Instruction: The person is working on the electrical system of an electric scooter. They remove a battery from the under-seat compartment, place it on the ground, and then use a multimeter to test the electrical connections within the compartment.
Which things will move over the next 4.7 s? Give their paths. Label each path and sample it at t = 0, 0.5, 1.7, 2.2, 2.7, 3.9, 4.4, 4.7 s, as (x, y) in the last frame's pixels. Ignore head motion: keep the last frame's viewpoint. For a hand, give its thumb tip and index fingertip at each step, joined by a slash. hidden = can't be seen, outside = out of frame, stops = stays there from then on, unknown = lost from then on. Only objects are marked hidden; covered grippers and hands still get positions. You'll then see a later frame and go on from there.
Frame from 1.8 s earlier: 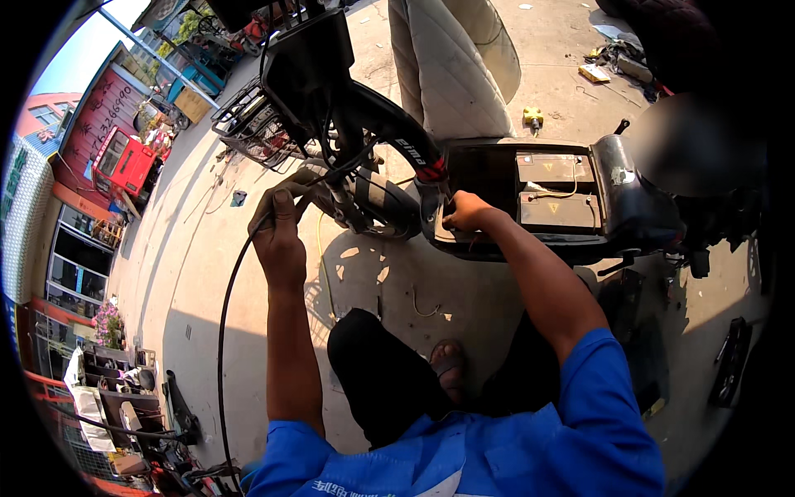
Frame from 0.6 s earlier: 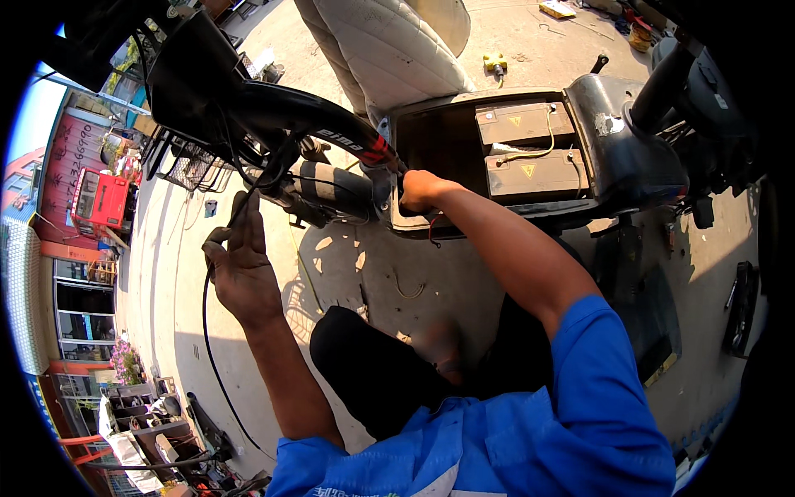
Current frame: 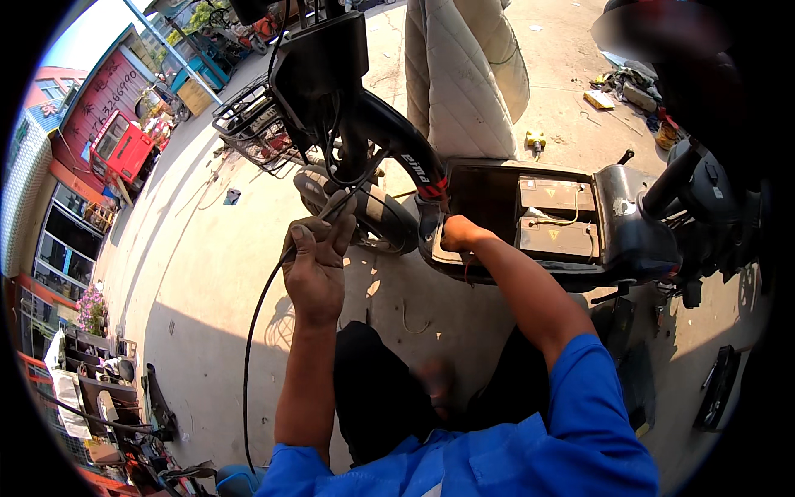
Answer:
black brake cable: (283, 260) (285, 267) (282, 214) (306, 169) (253, 174) (267, 207) (254, 182) (240, 176)
left hand: (294, 226)/(325, 226) (303, 223)/(333, 225) (301, 178)/(331, 176) (297, 163)/(332, 162) (217, 183)/(250, 181) (277, 174)/(309, 183) (261, 166)/(298, 159) (245, 163)/(273, 157)

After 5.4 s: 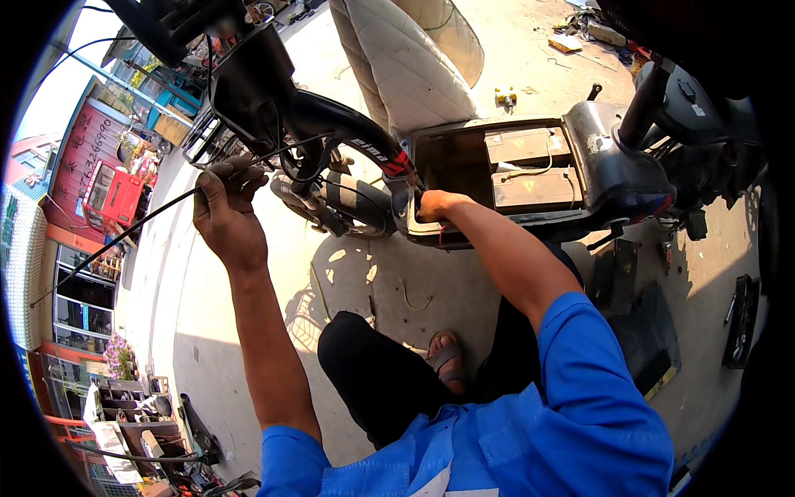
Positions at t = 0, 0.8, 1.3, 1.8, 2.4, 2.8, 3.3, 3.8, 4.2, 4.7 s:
black brake cable: (199, 189) (226, 205) (222, 197) (190, 185) (219, 184) (199, 168) (210, 168) (223, 184) (231, 179) (219, 171)
left hand: (204, 176)/(231, 166) (239, 186)/(262, 180) (231, 180)/(254, 170) (197, 177)/(227, 159) (227, 172)/(250, 166) (209, 155)/(235, 145) (222, 155)/(245, 151) (232, 173)/(257, 170) (216, 178)/(242, 169) (204, 167)/(230, 155)
right hand: (423, 219)/(427, 215) (430, 220)/(433, 213) (425, 221)/(432, 214) (429, 216)/(431, 210) (425, 219)/(428, 216) (422, 218)/(426, 216) (423, 223)/(423, 219) (417, 224)/(424, 223) (414, 220)/(416, 215) (414, 212)/(412, 204)

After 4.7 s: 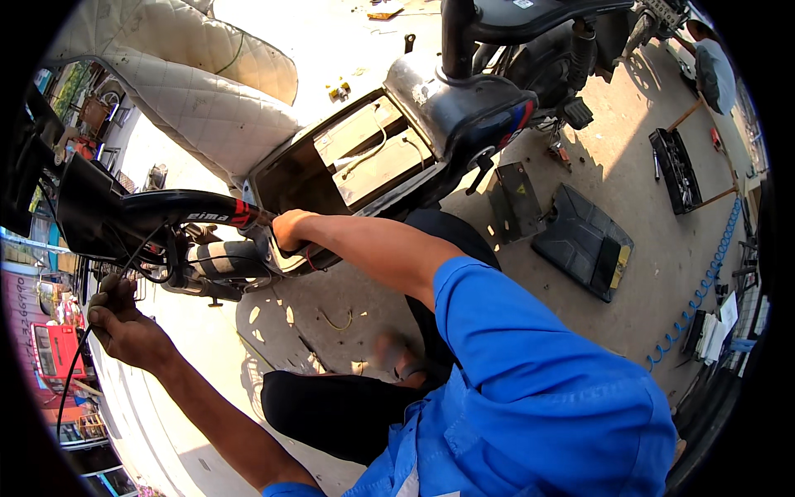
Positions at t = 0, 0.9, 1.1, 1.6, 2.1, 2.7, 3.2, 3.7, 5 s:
black brake cable: (102, 308) (118, 300) (120, 309) (118, 301) (116, 304) (111, 304) (92, 302) (122, 306) (111, 320)
left hand: (90, 312)/(103, 290) (119, 284)/(133, 271) (122, 291)/(137, 279) (122, 282)/(137, 271) (119, 286)/(133, 273) (113, 285)/(126, 273) (98, 280)/(112, 266) (130, 279)/(142, 269) (114, 296)/(128, 284)
right hand: (288, 245)/(285, 238) (308, 243)/(309, 240) (311, 248)/(312, 242) (296, 238)/(298, 231) (299, 247)/(300, 241) (307, 251)/(312, 245) (307, 241)/(308, 238) (312, 249)/(318, 245) (298, 232)/(305, 229)

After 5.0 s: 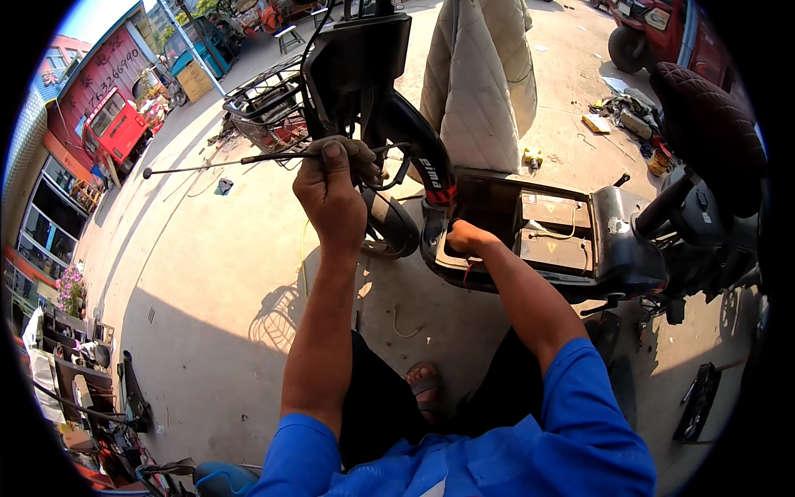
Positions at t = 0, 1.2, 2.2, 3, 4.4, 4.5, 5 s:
black brake cable: (298, 154) (304, 191) (315, 174) (336, 137) (330, 126) (330, 125) (316, 126)
left hand: (331, 142)/(352, 149) (331, 171)/(349, 174) (354, 149)/(367, 151) (409, 163)/(383, 129) (352, 119)/(368, 123) (351, 118)/(368, 124) (367, 117)/(388, 124)
right hand: (448, 239)/(451, 241) (458, 244)/(456, 245) (465, 255)/(465, 259) (459, 249)/(460, 252) (444, 241)/(446, 249) (443, 239)/(446, 248) (450, 252)/(444, 242)

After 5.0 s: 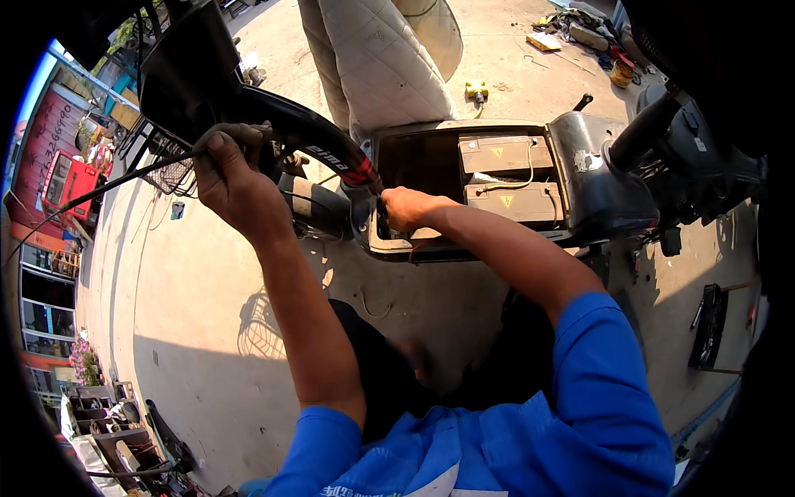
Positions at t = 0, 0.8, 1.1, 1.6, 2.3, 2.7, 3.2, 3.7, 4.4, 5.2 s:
black brake cable: (193, 154) (215, 148) (230, 140) (257, 128) (250, 153) (269, 142) (271, 139) (291, 137) (303, 135) (300, 131)
left hand: (214, 137)/(242, 132) (215, 145)/(232, 140) (219, 145)/(236, 139) (256, 132)/(266, 132) (231, 151)/(241, 151) (259, 139)/(263, 138) (242, 148)/(245, 145) (272, 137)/(270, 135) (289, 143)/(281, 143) (285, 136)/(279, 138)
right hand: (394, 226)/(387, 215) (414, 232)/(410, 219) (410, 217)/(411, 212) (417, 228)/(422, 226) (408, 221)/(409, 214) (426, 229)/(434, 228) (402, 214)/(406, 212) (418, 225)/(424, 220) (404, 219)/(409, 211) (403, 221)/(412, 215)

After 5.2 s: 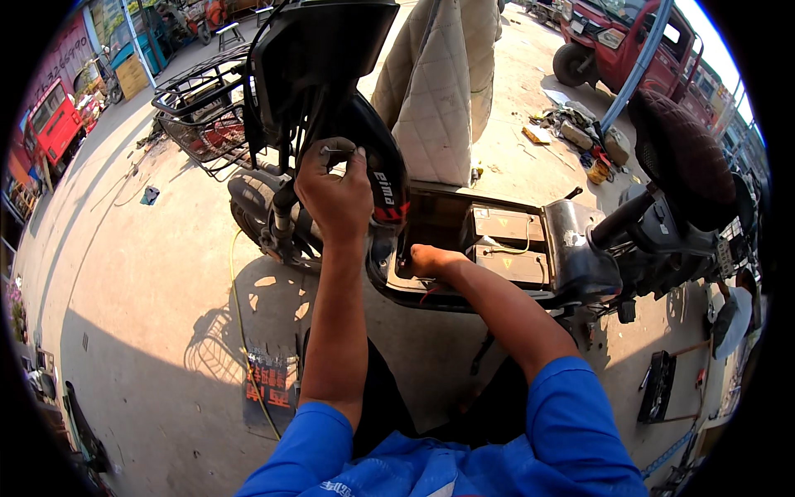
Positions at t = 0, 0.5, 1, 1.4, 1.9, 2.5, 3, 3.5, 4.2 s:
left hand: (357, 152)/(351, 152) (351, 148)/(345, 151) (359, 155)/(352, 157) (350, 148)/(350, 139) (369, 160)/(370, 152) (360, 153)/(354, 157) (361, 150)/(351, 155) (356, 149)/(348, 153) (358, 178)/(358, 166)
right hand: (399, 268)/(405, 265) (401, 268)/(413, 264) (399, 261)/(403, 257) (411, 273)/(412, 268) (407, 273)/(413, 266) (415, 272)/(414, 271) (429, 274)/(429, 276) (407, 276)/(400, 265) (406, 263)/(415, 265)

